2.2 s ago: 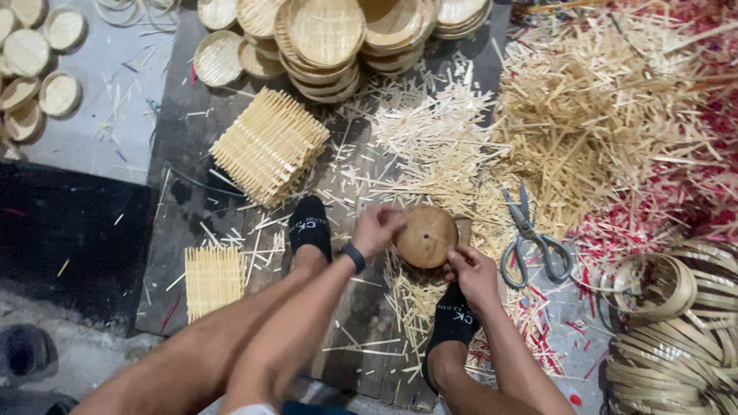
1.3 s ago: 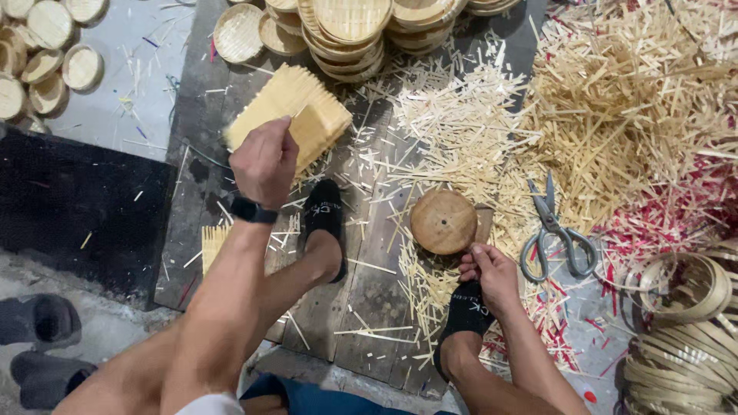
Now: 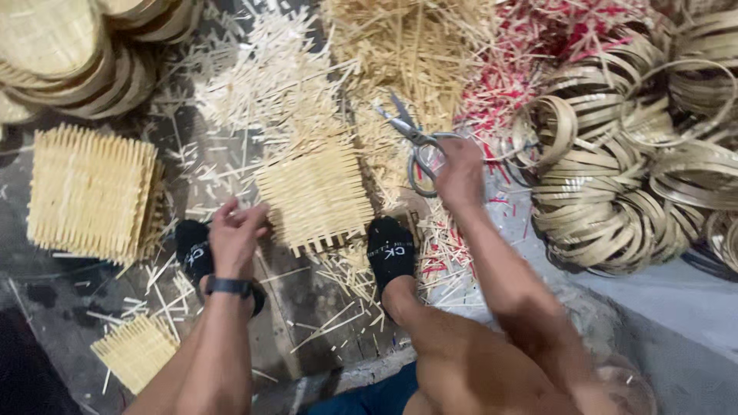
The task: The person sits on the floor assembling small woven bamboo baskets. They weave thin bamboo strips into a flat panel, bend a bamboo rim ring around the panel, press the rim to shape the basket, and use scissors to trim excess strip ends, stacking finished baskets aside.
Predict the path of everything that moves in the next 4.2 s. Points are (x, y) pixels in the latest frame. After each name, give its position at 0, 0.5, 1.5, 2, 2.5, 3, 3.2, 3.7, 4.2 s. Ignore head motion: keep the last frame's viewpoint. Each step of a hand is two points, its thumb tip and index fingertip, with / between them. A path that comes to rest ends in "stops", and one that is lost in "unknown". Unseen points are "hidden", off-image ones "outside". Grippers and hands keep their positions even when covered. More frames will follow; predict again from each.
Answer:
thin bamboo rim ring: hidden (496, 111) (361, 256) (286, 187) (293, 190) (270, 181) (271, 189) (277, 202) (327, 229)
left hand: (262, 207)/(236, 199) (242, 200)/(225, 188) (220, 146)/(278, 208) (194, 143)/(213, 161) (213, 137)/(227, 165) (184, 145)/(200, 169) (183, 150)/(202, 174) (185, 151)/(202, 182) (273, 165)/(284, 194)
right hand: (448, 158)/(439, 141) (500, 146)/(497, 135) (283, 213)/(287, 206) (311, 109)/(302, 139) (324, 105)/(308, 145) (331, 126)/(313, 156) (330, 132)/(308, 162) (322, 143)/(313, 178) (316, 148)/(349, 173)

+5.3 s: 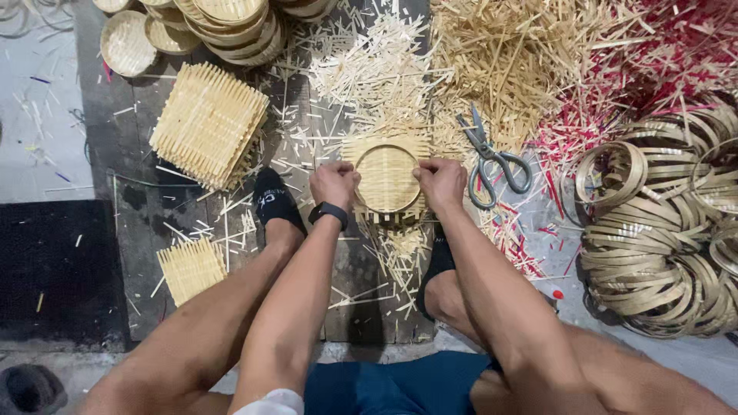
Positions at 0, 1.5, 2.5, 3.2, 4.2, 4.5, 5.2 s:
square woven bamboo panel: (386, 176) (395, 165) (393, 165) (396, 183) (411, 167) (404, 163) (403, 164)
thin bamboo rim ring: (386, 178) (401, 171) (401, 175) stops
gray metal scissors: (487, 152) (487, 152) (487, 152) (487, 152) (485, 182) (470, 186) (453, 175)
left hand: (354, 174)/(350, 167) (399, 130)/(396, 127) (401, 127)/(392, 138) (399, 187)/(404, 177) (408, 193)/(413, 162) (414, 194)/(390, 160) (399, 198)/(398, 158)
right hand: (416, 170)/(423, 162) (390, 188)/(387, 206) (415, 147)/(421, 160) (547, 149)/(563, 146) (476, 205)/(489, 201) (467, 204)/(486, 187) (471, 189)/(484, 179)

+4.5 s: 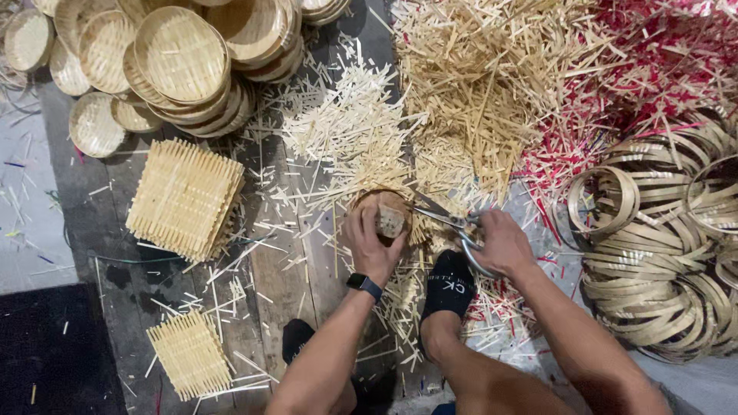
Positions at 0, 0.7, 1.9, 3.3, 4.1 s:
square woven bamboo panel: (385, 217) (383, 217) (382, 224) (380, 228) (384, 232)
thin bamboo rim ring: (382, 219) (382, 220) (382, 227) (380, 232) (384, 235)
round wooden mold with handle: (384, 219) (384, 221) (383, 227) (380, 232) (385, 235)
gray metal scissors: (458, 224) (439, 212) (425, 209) (433, 210) (427, 213)
left hand: (402, 235)/(374, 205) (387, 241)/(381, 203) (382, 249)/(390, 214) (388, 248)/(358, 211) (378, 258)/(386, 213)
right hand: (457, 239)/(474, 219) (460, 222)/(472, 209) (446, 218)/(464, 207) (455, 216)/(465, 206) (443, 227)/(461, 209)

